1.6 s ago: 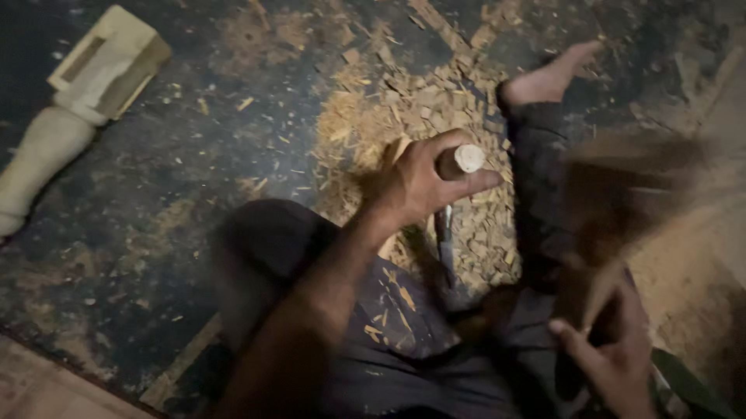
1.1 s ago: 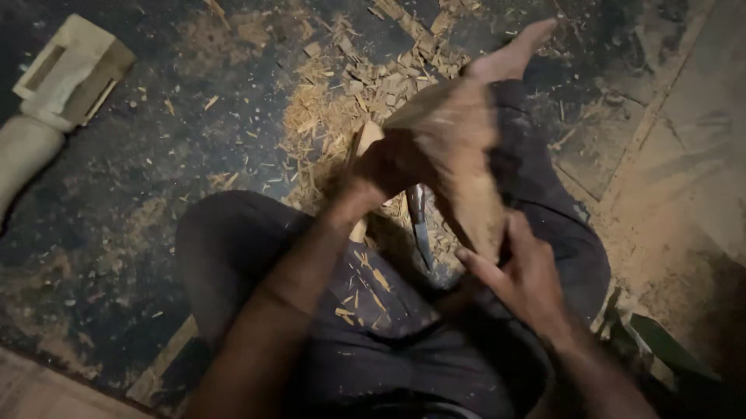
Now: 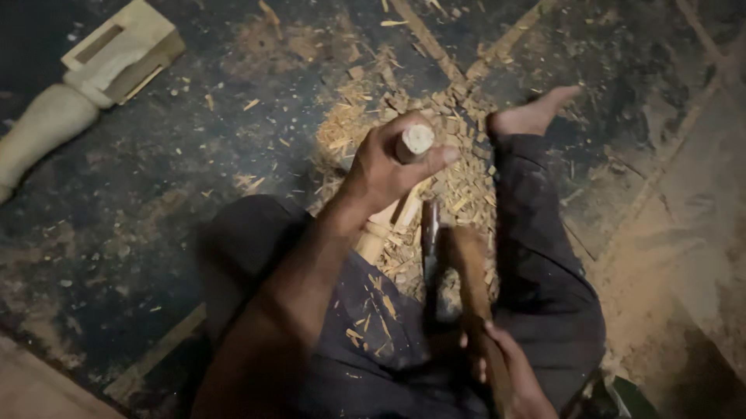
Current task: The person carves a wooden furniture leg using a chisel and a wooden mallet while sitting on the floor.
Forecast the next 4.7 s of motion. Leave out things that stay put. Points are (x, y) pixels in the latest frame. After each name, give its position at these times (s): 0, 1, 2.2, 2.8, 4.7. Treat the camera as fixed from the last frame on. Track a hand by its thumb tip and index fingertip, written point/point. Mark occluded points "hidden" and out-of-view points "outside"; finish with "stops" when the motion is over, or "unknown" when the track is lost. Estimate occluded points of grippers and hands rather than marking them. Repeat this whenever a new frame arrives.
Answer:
large wooden mallet: (476, 297) (518, 185) (488, 285) (478, 224) (482, 202)
wide chisel with pale wooden handle: (411, 145) (426, 191) (431, 194) hidden hidden
left hand: (452, 158)/(430, 156) (456, 204)/(442, 185) (470, 206)/(444, 197) (450, 225)/(435, 208) (393, 190)/(421, 181)
right hand: (486, 321)/(475, 318) (490, 293)/(507, 274) (494, 329)/(464, 333) (519, 361)/(546, 297) (521, 356)/(552, 300)

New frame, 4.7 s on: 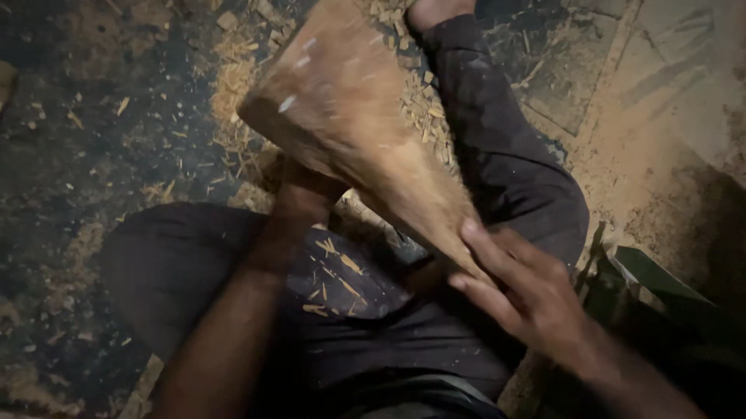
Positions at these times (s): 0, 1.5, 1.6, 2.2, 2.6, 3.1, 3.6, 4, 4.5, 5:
large wooden mallet: (367, 134) (361, 142) (384, 141) (566, 133) (425, 115) (469, 133) (367, 144) (365, 145) (428, 150) (369, 139)
left hand: (306, 145)/(334, 125) (360, 149)/(352, 133) (361, 155)/(352, 140) (374, 148)/(355, 145) (354, 154)/(361, 149) (369, 137)/(361, 136) (357, 155)/(354, 135) (357, 154)/(355, 128) (355, 161)/(353, 135) (353, 155)/(345, 142)
right hand: (457, 286)/(467, 221) (451, 279)/(457, 219) (448, 287)/(463, 228) (522, 296)/(546, 236) (463, 265)/(490, 212) (494, 293)/(530, 227) (443, 269)/(450, 211) (440, 272)/(448, 212) (442, 294)/(476, 245) (429, 257)/(438, 205)

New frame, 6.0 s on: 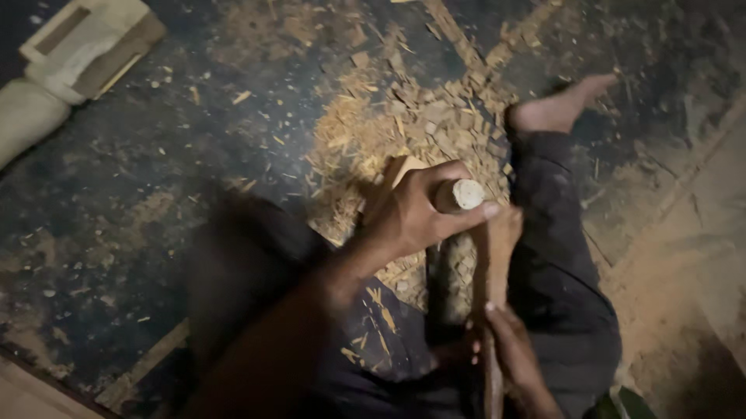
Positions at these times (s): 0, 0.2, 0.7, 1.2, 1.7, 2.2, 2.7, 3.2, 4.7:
large wooden mallet: (495, 274) (561, 255) (645, 347) (684, 362) (688, 346) (720, 379) (613, 294) (636, 310) (636, 310)
wide chisel with pale wooden handle: (455, 197) (440, 205) (429, 193) (420, 183) (413, 174) (419, 193) (427, 217) (479, 204) (492, 211)
left hand: (487, 215)/(461, 201) (480, 221)/(455, 206) (446, 232)/(452, 195) (435, 217)/(443, 206) (418, 165)/(444, 177) (451, 193)/(461, 186) (474, 224)/(458, 227) (424, 145)/(411, 115) (399, 165)/(448, 161)
right hand: (490, 305)/(476, 314) (531, 324)/(523, 317) (483, 331)/(548, 279) (499, 335)/(564, 270) (503, 334)/(554, 273) (494, 315)/(554, 262) (484, 277)/(535, 237) (466, 247)/(483, 226) (388, 173)/(409, 182)

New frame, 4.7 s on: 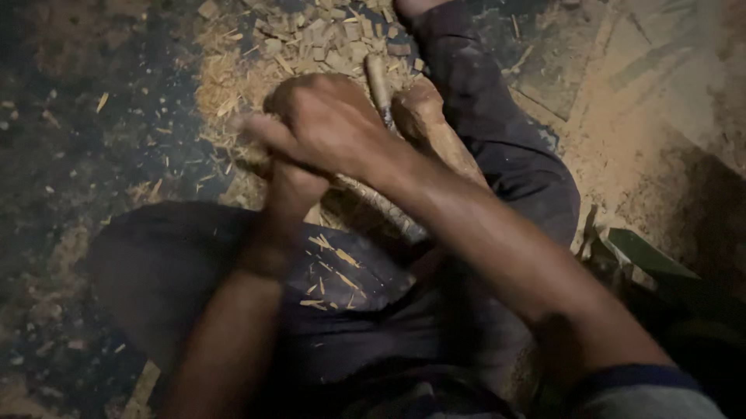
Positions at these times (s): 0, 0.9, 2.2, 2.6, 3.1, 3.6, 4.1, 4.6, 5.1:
large wooden mallet: (441, 137) (432, 145) (433, 149) (432, 152) (476, 101) (361, 179) (406, 191) (404, 196) (403, 197)
narrow chisel with dark wooden handle: hidden (239, 114) (262, 137) (290, 145) (307, 161) (308, 173) (309, 186) (340, 77) (310, 46)
left hand: (271, 119)/(319, 95) (291, 96)/(268, 93) (310, 115)/(288, 113) (331, 130)/(308, 130) (343, 150)/(327, 158) (319, 170)/(317, 156) (353, 186)/(336, 176) (365, 73)/(344, 64) (341, 37)/(328, 61)
right hand: (238, 128)/(281, 131) (434, 134)/(439, 113) (435, 196)/(461, 160) (433, 196)/(462, 156) (473, 181)/(475, 132) (409, 243)/(417, 166) (411, 228)/(420, 191) (416, 233)/(413, 210) (416, 236)/(416, 214)

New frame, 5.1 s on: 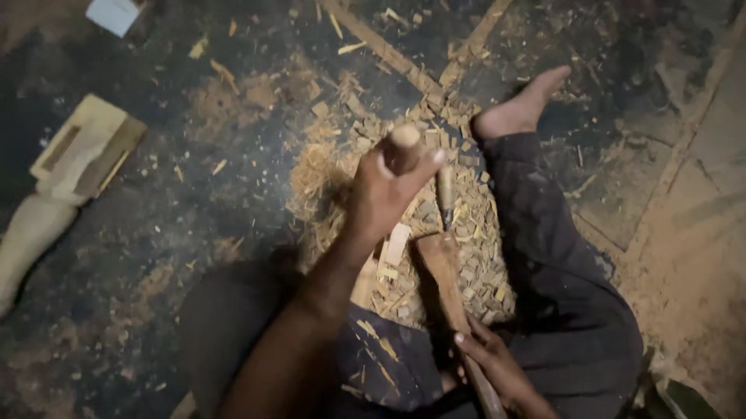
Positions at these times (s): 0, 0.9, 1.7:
large wooden mallet: (451, 293) (453, 296) (697, 263)
narrow chisel with dark wooden handle: (400, 151) (385, 193) (382, 227)
left hand: (433, 158)/(415, 171) (432, 203)/(413, 197) (418, 228)/(398, 227)
right hand: (457, 336)/(459, 311) (458, 345)/(468, 330) (585, 397)/(578, 350)

